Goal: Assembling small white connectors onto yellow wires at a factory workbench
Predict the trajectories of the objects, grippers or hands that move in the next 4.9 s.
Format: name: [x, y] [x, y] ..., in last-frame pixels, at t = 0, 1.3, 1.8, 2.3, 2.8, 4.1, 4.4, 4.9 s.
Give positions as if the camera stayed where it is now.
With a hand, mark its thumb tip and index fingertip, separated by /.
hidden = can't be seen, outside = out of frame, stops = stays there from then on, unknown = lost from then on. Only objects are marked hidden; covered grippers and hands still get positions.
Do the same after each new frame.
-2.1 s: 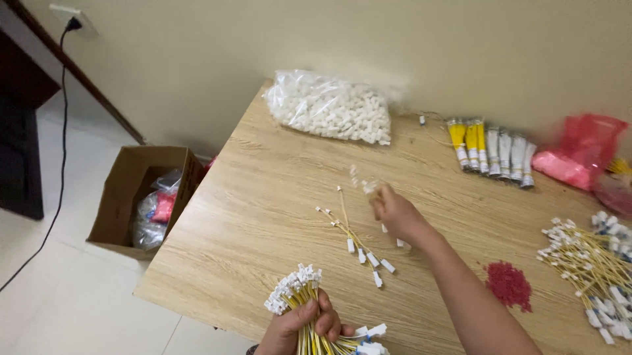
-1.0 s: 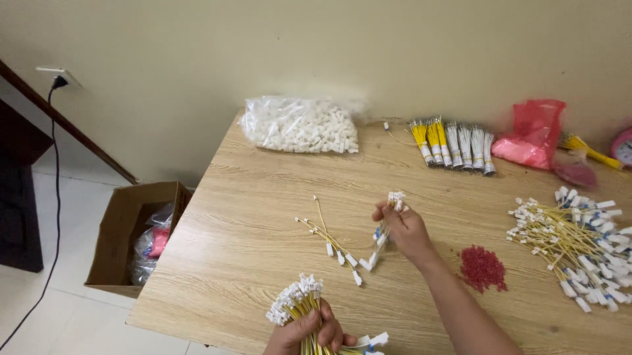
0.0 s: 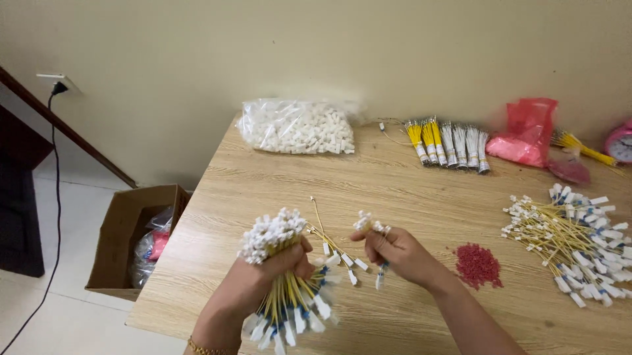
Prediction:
large bundle of yellow wires with white connectors: [283, 276] [318, 287] [329, 286] [312, 291] [291, 299] [304, 308] [305, 300] [335, 279]
small bunch of yellow wires with connectors: [330, 243] [330, 243] [330, 243] [330, 243] [330, 243] [369, 239] [370, 234] hidden
left hand: [305, 250]/[308, 250] [341, 267]/[336, 281] [335, 277]/[341, 273] [325, 267]/[331, 276] [295, 274]/[304, 280] [307, 283]/[314, 282] [314, 279]/[320, 290] [345, 265]/[336, 245]
right hand: [368, 235]/[352, 242] [341, 267]/[346, 267] [335, 258]/[328, 222] [339, 249]/[339, 195] [316, 215]/[311, 210] [364, 229]/[356, 228] [366, 226]/[356, 225] [353, 252]/[335, 231]

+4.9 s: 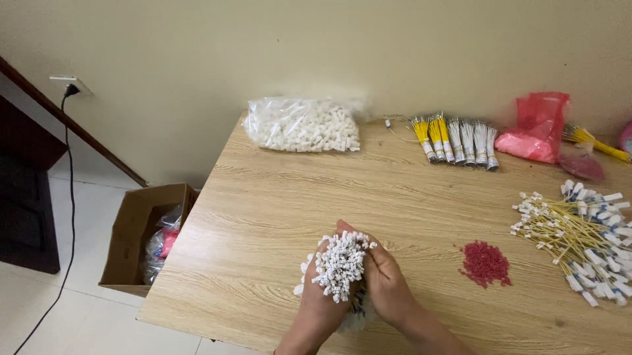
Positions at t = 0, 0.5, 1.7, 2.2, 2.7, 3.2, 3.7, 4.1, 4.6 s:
large bundle of yellow wires with white connectors: [341, 276] [343, 279] hidden hidden hidden [418, 265] [396, 268] [397, 261] [367, 248]
left hand: [351, 262]/[342, 243] [353, 254]/[355, 253] unknown
right hand: [359, 250]/[341, 229] [373, 224]/[366, 183] outside outside outside [444, 236]/[448, 238] [465, 236]/[451, 230] [469, 212]/[445, 201] [418, 283]/[388, 270]

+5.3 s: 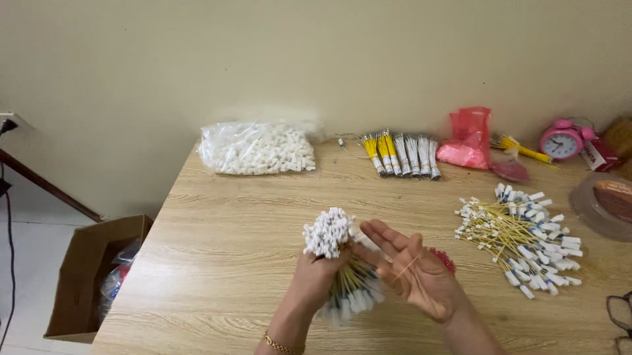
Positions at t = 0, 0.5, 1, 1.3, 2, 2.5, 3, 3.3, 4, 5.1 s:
large bundle of yellow wires with white connectors: [340, 261] [320, 259] [329, 266] [344, 258] [345, 258] [338, 260] [340, 267] [341, 267] [337, 270] [342, 283]
thin rubber band: [407, 268] [373, 263] [348, 258] [354, 255] [339, 246] [331, 245] [331, 242] [331, 243] [328, 249] hidden
left hand: [349, 249]/[352, 236] [342, 280]/[345, 242] [361, 283]/[346, 254] [357, 272]/[360, 235] [346, 259]/[339, 259] [335, 250]/[340, 249] [336, 246]/[341, 250] [335, 246]/[344, 244] [337, 253]/[339, 254] [346, 265]/[353, 269]
right hand: [415, 236]/[370, 224] [351, 277]/[344, 234] [345, 280]/[343, 254] [363, 263]/[356, 239] [350, 241]/[352, 205] [340, 249]/[341, 214] [343, 244]/[342, 220] [344, 242]/[342, 219] [338, 251]/[335, 227] [339, 264]/[336, 208]

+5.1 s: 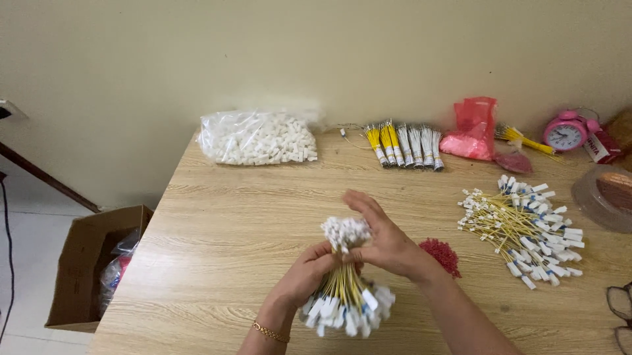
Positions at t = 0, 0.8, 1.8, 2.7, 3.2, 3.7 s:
large bundle of yellow wires with white connectors: [346, 274] [344, 254] [340, 143] [338, 135] stops
clear bag of white connectors: [258, 138] [258, 138] [258, 138] [252, 143] [160, 175] [458, 222]
left hand: [351, 257]/[358, 260] [342, 253]/[330, 220] [246, 160]/[235, 138] [235, 128]/[226, 135] [145, 188]/[147, 187] [421, 268]/[433, 268]
right hand: [344, 256]/[341, 199] [334, 235]/[327, 220] [332, 112]/[335, 103] unknown

